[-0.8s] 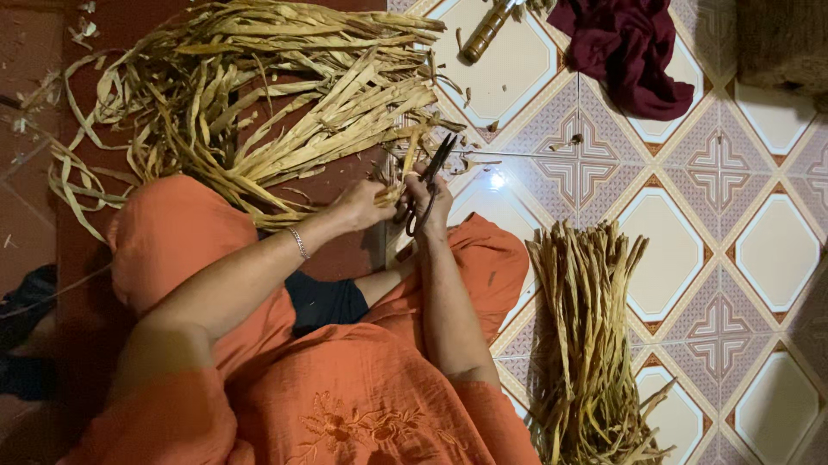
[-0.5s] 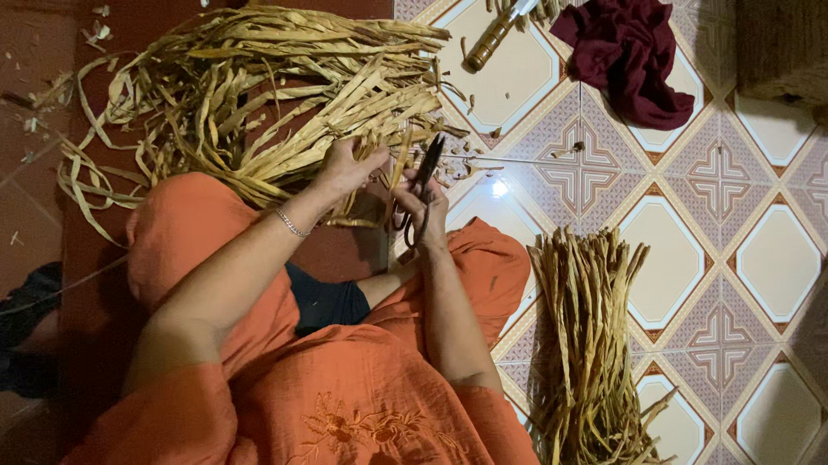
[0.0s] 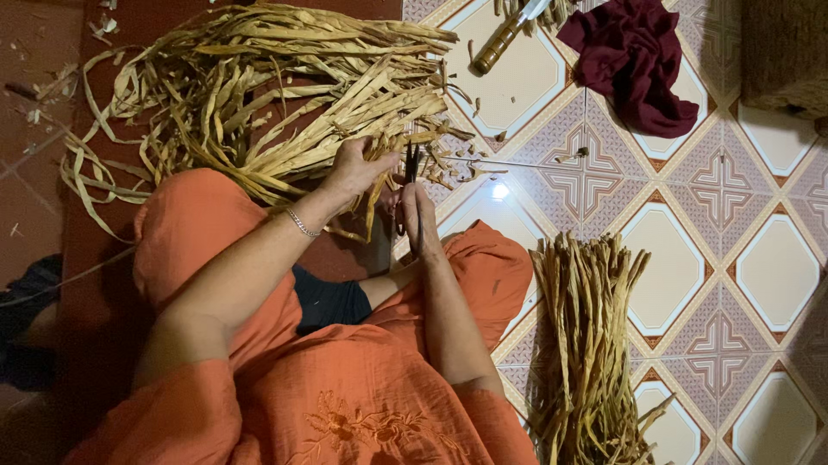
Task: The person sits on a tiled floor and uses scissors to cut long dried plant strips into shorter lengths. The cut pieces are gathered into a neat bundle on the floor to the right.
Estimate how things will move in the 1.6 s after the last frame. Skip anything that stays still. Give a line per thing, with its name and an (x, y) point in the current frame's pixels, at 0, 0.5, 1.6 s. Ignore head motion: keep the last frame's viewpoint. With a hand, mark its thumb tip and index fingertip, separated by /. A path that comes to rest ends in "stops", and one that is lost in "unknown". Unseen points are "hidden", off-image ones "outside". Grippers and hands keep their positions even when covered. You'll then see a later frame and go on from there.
dried plant strip: (376, 187) (369, 199) (385, 165)
left hand: (400, 157)/(395, 152) (403, 166)/(394, 156) (418, 157)/(408, 161)
right hand: (404, 169)/(387, 174) (398, 181)/(388, 175) (399, 199)/(418, 171)

